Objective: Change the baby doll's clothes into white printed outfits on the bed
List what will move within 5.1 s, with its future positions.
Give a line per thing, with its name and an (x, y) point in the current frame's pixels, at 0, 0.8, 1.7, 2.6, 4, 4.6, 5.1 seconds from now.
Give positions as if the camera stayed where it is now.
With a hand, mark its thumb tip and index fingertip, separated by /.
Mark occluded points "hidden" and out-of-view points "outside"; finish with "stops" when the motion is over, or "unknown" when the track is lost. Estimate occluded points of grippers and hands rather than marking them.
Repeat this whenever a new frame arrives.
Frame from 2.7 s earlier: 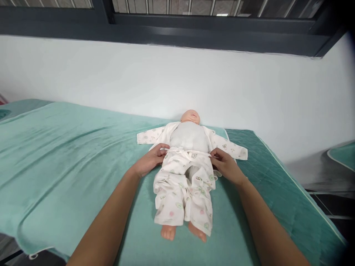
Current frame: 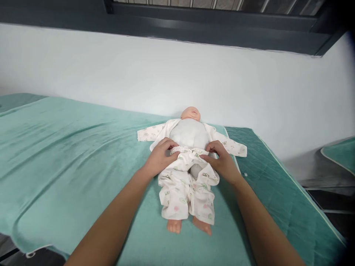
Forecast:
white printed baby pants: (189, 181) (189, 179) (186, 173) (187, 172) (187, 171) stops
left hand: (178, 152)/(179, 149) (184, 148)/(183, 147) (174, 125)/(173, 132) (176, 124)/(175, 129) (168, 150)/(172, 145) (178, 164)/(181, 155) unknown
right hand: (202, 155)/(207, 153) (203, 144)/(206, 146) (203, 138)/(204, 141) (201, 129)/(203, 133) (207, 143)/(206, 137) (207, 174)/(199, 171) unknown

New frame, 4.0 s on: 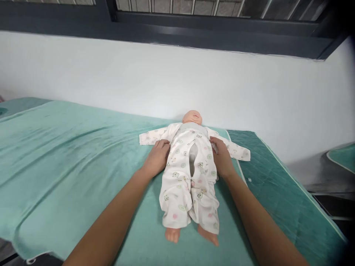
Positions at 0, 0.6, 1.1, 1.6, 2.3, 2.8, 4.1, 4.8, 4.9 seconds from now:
white printed baby shirt: (192, 141) (192, 141) (193, 142) (193, 143) (192, 146) stops
left hand: (170, 154)/(174, 149) (180, 169)/(184, 160) unknown
right hand: (210, 147)/(209, 141) (210, 179)/(202, 176) unknown

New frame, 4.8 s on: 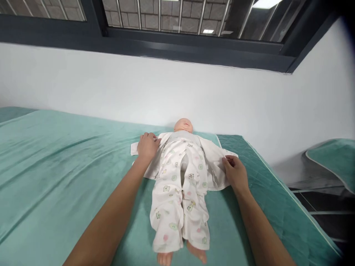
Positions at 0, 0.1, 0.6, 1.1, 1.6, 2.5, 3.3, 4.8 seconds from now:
left hand: (158, 139)/(156, 139) (158, 137)/(157, 138) (153, 134)/(152, 132) (171, 142)/(173, 141) (176, 140)/(173, 141) (173, 138)/(172, 140) (165, 161)/(166, 155) (167, 162)/(167, 160)
right hand: (223, 158)/(223, 157) (225, 157)/(226, 156) (224, 161)/(222, 155) (196, 144)/(195, 143) (185, 140)/(191, 143) (196, 139)/(197, 139) (201, 159)/(204, 165) (200, 161)/(200, 159)

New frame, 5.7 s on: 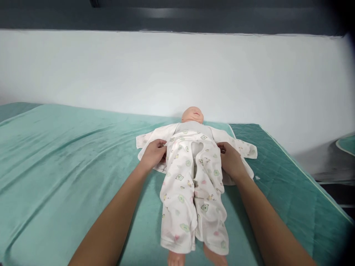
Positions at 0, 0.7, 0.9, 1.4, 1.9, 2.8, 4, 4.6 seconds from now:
left hand: (170, 149)/(170, 146) (179, 150)/(181, 146) (179, 150)/(180, 145) (182, 156)/(184, 148) (186, 154)/(187, 143) (184, 153)/(187, 145) (178, 148)/(181, 141) (172, 141)/(174, 138)
right hand: (215, 151)/(214, 147) (210, 150)/(209, 143) (210, 150)/(209, 144) (210, 152)/(205, 148) (209, 151)/(206, 145) (209, 146)/(205, 141) (212, 151)/(209, 147) (215, 147)/(214, 142)

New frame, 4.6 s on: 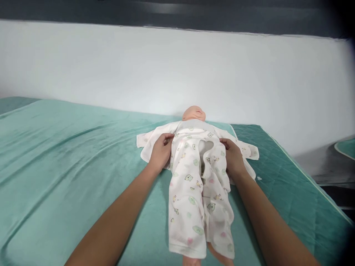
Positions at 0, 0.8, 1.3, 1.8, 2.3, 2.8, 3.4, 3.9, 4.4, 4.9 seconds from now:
white printed baby pants: (200, 186) (198, 180) (198, 180) (197, 173) (198, 174) (197, 174) (197, 174) (198, 177) stops
left hand: (175, 139)/(176, 136) (188, 134)/(186, 134) (187, 126)/(184, 130) (187, 123)/(184, 125) (187, 122)/(185, 126) (184, 121)/(183, 124) (184, 123)/(190, 123) (173, 148)/(176, 138) (165, 184)/(173, 168) (163, 183)/(171, 176)
right hand: (217, 147)/(216, 142) (205, 136)/(207, 135) (204, 130)/(206, 133) (203, 125)/(205, 126) (205, 127)/(207, 133) (205, 123)/(205, 128) (205, 124)/(201, 125) (235, 191)/(229, 181) (201, 249)/(194, 249) (237, 258)/(235, 238)

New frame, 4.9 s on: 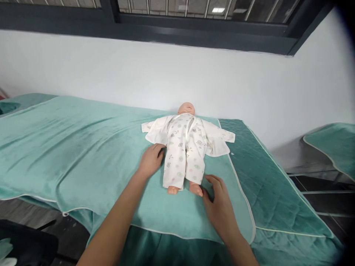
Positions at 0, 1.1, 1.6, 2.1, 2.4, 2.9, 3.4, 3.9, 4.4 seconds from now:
left hand: (161, 152)/(167, 149) (169, 185)/(171, 176) (173, 192)/(178, 182) (186, 189)/(190, 182) (186, 193)/(190, 189) (171, 125)/(173, 122) (177, 115)/(176, 118) (174, 113)/(172, 115) (175, 115)/(176, 116)
right hand: (205, 188)/(204, 177) (200, 197)/(196, 187) (207, 192)/(205, 191) (204, 193)/(200, 188) (207, 198)/(207, 198) (209, 131)/(208, 133) (190, 114)/(192, 118) stops

